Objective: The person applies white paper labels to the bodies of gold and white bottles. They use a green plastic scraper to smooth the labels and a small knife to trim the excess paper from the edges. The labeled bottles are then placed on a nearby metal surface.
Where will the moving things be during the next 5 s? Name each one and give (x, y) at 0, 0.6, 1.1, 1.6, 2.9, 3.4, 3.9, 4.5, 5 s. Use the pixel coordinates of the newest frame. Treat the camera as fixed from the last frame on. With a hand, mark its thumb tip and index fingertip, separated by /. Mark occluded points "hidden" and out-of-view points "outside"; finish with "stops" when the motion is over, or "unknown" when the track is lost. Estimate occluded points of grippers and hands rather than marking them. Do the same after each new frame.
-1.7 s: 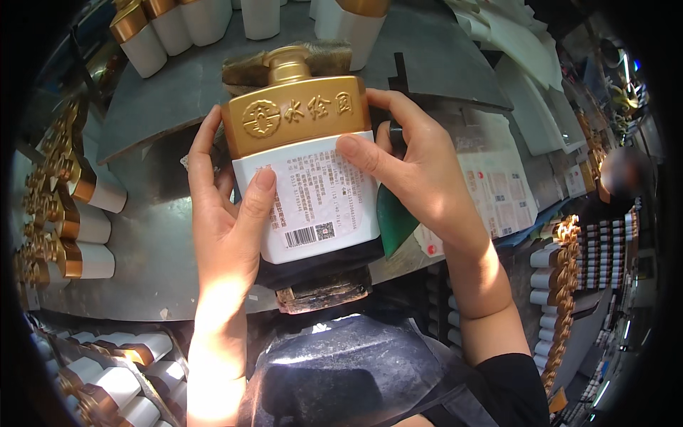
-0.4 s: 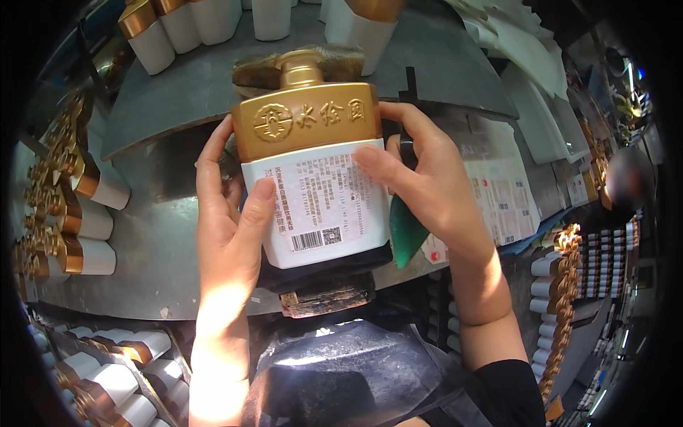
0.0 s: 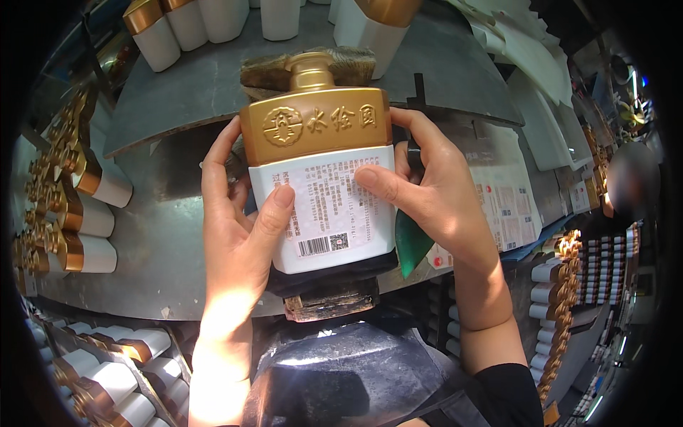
gold and white bottle: (321, 174) (321, 175) (325, 166) (320, 168) (321, 168) (321, 168) (285, 172) (307, 175) (255, 183)
green plastic scraper: (412, 241) (416, 244) (463, 145) (392, 198) (379, 170) (283, 180) (474, 204) (428, 286) (497, 243)
small metal knife with black tape: (418, 94) (422, 97) (512, 111) (524, 159) (511, 153) (433, 57) (486, 147) (423, 193) (502, 185)
left hand: (294, 184)/(243, 128) (295, 201)/(239, 134) (323, 248)/(248, 146) (315, 245)/(252, 153) (221, 217)/(219, 181) (207, 233)/(205, 197) (299, 274)/(108, 220) (244, 251)/(230, 191) (133, 202)/(136, 171)
right hand: (360, 173)/(380, 124) (365, 180)/(381, 125) (478, 117)/(462, 104) (414, 198)/(408, 180) (405, 198)/(397, 183) (319, 222)/(291, 217) (487, 184)/(449, 159) (398, 242)/(392, 199) (492, 207)/(483, 192)

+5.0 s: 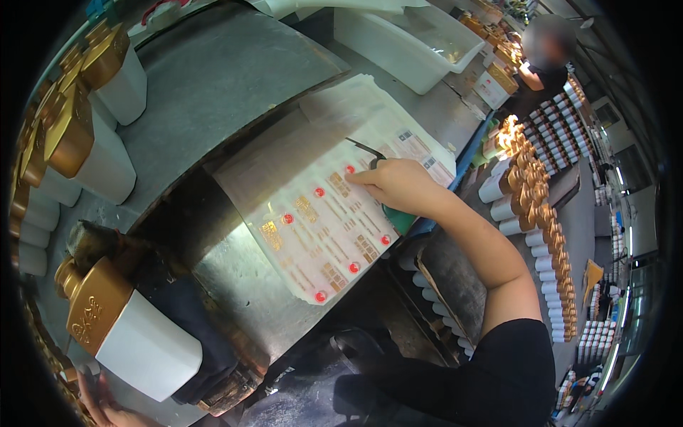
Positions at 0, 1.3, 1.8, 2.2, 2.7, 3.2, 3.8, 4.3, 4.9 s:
gold and white bottle: (130, 331) (135, 346) (141, 316) (133, 319) (134, 315) (129, 321) (135, 314) stops
green plastic scraper: (399, 219) (395, 109) (370, 248) (207, 390) (232, 371) (239, 405) (251, 371) (250, 373) (247, 377)
small metal knife with black tape: (369, 152) (406, 67) (364, 107) (153, 322) (152, 246) (208, 317) (226, 348) stops
front label with red logo: (368, 192) (376, 91) (318, 194) (148, 362) (148, 348) (154, 347) (151, 340) stops
left hand: (87, 392)/(77, 366) (98, 393)/(79, 374) (202, 360)/(105, 340) (204, 392)/(101, 332) (149, 364)/(82, 330) (147, 368)/(124, 340) (153, 364)/(149, 333) (149, 361)/(153, 330) (155, 359)/(158, 338)
right hand: (371, 184)/(351, 174) (392, 81)/(395, 82) (329, 176)/(335, 170) (134, 334)/(148, 329) (180, 338)/(148, 261) (217, 354)/(175, 327) (250, 390)/(217, 384) (243, 389)/(212, 385) (241, 400)/(209, 385)

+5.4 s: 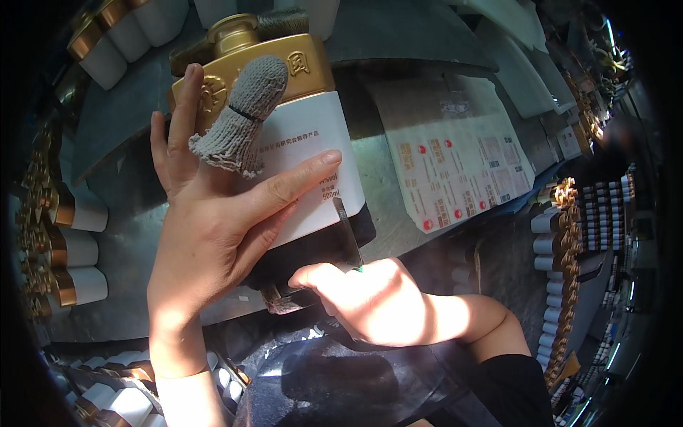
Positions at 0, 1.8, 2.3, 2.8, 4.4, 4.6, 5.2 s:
gold and white bottle: (280, 133) (266, 140) (262, 140) (267, 139) (267, 133) (271, 132) (272, 130)
green plastic scraper: (360, 269) (401, 252) (404, 253) (412, 248) (365, 261) stops
small metal knife with black tape: (349, 233) (378, 154) (376, 153) (381, 147) (350, 226) stops
front label with red logo: (290, 171) (275, 178) (275, 181) (278, 176) (274, 170) (279, 170) (280, 172)
left hand: (261, 201)/(309, 165) (258, 208)/(175, 120) (245, 204)/(177, 122) (259, 212)/(181, 123) (256, 214)/(243, 150) (259, 216)/(303, 172) (272, 211)/(306, 168)
right hand: (328, 290)/(301, 273) (323, 181)/(359, 162) (326, 179)/(357, 162) (328, 178)/(359, 158) (335, 281)/(319, 272) (337, 281)/(320, 272) (335, 289)/(314, 279)

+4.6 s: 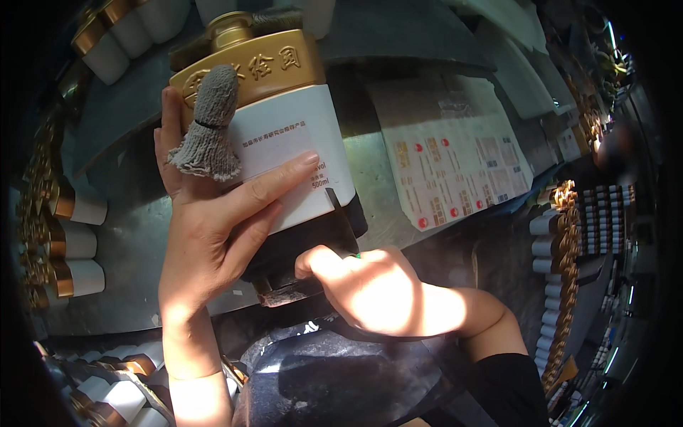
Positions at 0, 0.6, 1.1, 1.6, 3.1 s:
green plastic scraper: (357, 255) (357, 257) hidden hidden (400, 248)
small metal knife with black tape: (343, 221) (343, 221) (341, 224) (340, 224) (370, 145)
left hand: (252, 208)/(295, 165) (265, 204)/(298, 161) (273, 203)/(307, 164) (275, 199)/(311, 160) (245, 206)/(177, 128)
right hand: (330, 276)/(312, 266) (327, 284)/(306, 273) (329, 285)/(308, 272) (323, 284)/(303, 272) (317, 170)/(358, 160)

